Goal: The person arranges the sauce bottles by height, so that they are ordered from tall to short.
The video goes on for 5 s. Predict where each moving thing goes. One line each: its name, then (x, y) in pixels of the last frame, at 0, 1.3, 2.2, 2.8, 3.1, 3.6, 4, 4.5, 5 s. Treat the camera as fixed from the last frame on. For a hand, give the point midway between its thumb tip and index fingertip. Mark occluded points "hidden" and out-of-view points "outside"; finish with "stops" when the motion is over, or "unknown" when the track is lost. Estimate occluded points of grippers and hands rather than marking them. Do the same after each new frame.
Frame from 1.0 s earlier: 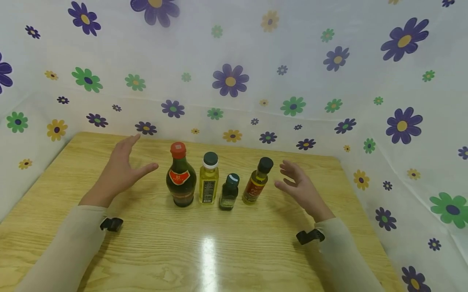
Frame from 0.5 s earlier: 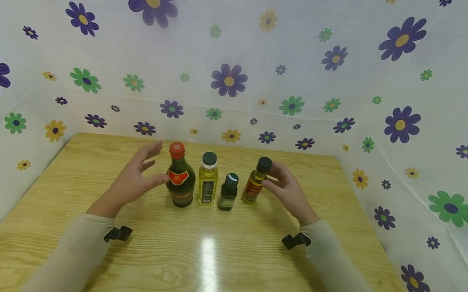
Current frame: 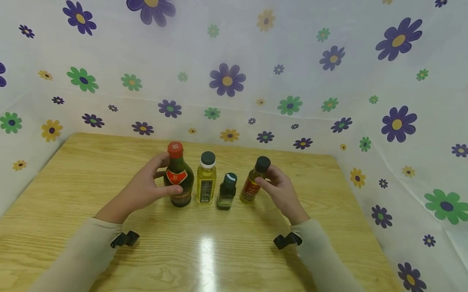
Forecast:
large dark green bottle with red cap: (178, 178) (180, 178) (181, 178) (181, 177) (181, 177) (176, 176) (174, 166) (172, 152) (173, 147)
left hand: (183, 170) (187, 175) (188, 174) (187, 174) (186, 174) (181, 173) (179, 164) (178, 150) (179, 145)

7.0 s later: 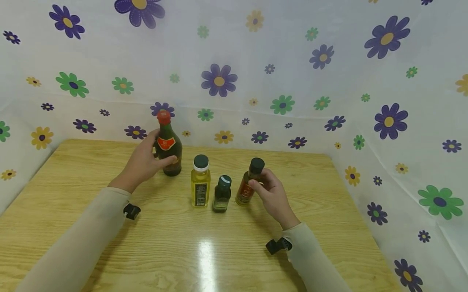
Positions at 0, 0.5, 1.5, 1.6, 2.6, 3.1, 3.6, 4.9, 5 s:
left hand: (174, 144) (174, 143) (174, 143) (174, 143) (166, 144) (181, 160) (196, 167) (206, 171) (206, 171)

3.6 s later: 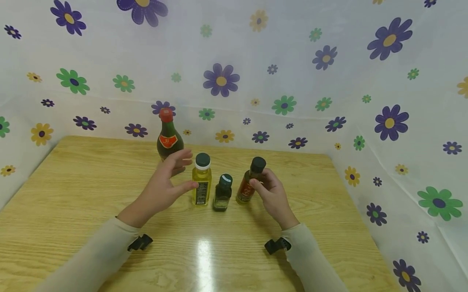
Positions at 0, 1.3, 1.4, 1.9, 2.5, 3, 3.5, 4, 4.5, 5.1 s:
square yellow oil bottle with green and white cap: (202, 181) (202, 180) (202, 180) (202, 180) (202, 180) (202, 180) (202, 180) (199, 179) (200, 166) (200, 156)
left hand: (197, 166) (208, 170) (208, 171) (208, 173) (208, 174) (208, 174) (207, 175) (204, 172) (204, 158) (205, 147)

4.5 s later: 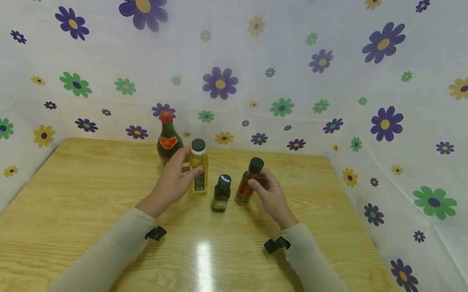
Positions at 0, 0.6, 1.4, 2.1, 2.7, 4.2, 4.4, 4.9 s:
square yellow oil bottle with green and white cap: (199, 167) (200, 157) (200, 154) stops
left hand: (203, 159) (204, 149) (202, 145) (198, 142) (198, 142) (194, 144) (191, 152) (161, 138)

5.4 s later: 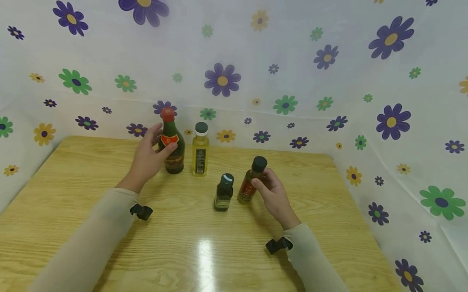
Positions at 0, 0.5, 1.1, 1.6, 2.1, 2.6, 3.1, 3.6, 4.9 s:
slim red-label bottle with black cap: (252, 181) (252, 181) (251, 181) (251, 181) (251, 181) (248, 170) (234, 159) (227, 154) (218, 154)
right hand: (253, 174) (253, 174) (253, 174) (253, 174) (254, 173) (251, 164) (237, 152) (230, 146) (219, 145)

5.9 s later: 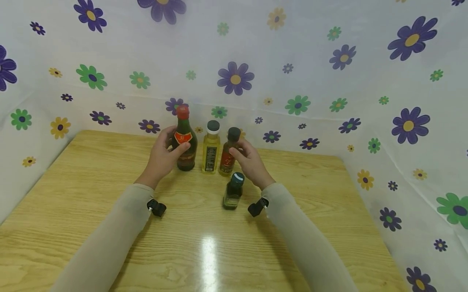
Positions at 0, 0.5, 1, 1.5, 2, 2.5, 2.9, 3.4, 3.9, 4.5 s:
right hand: (231, 144) (231, 144) (231, 144) (231, 144) (249, 143) (255, 168) (238, 182) (235, 184) stops

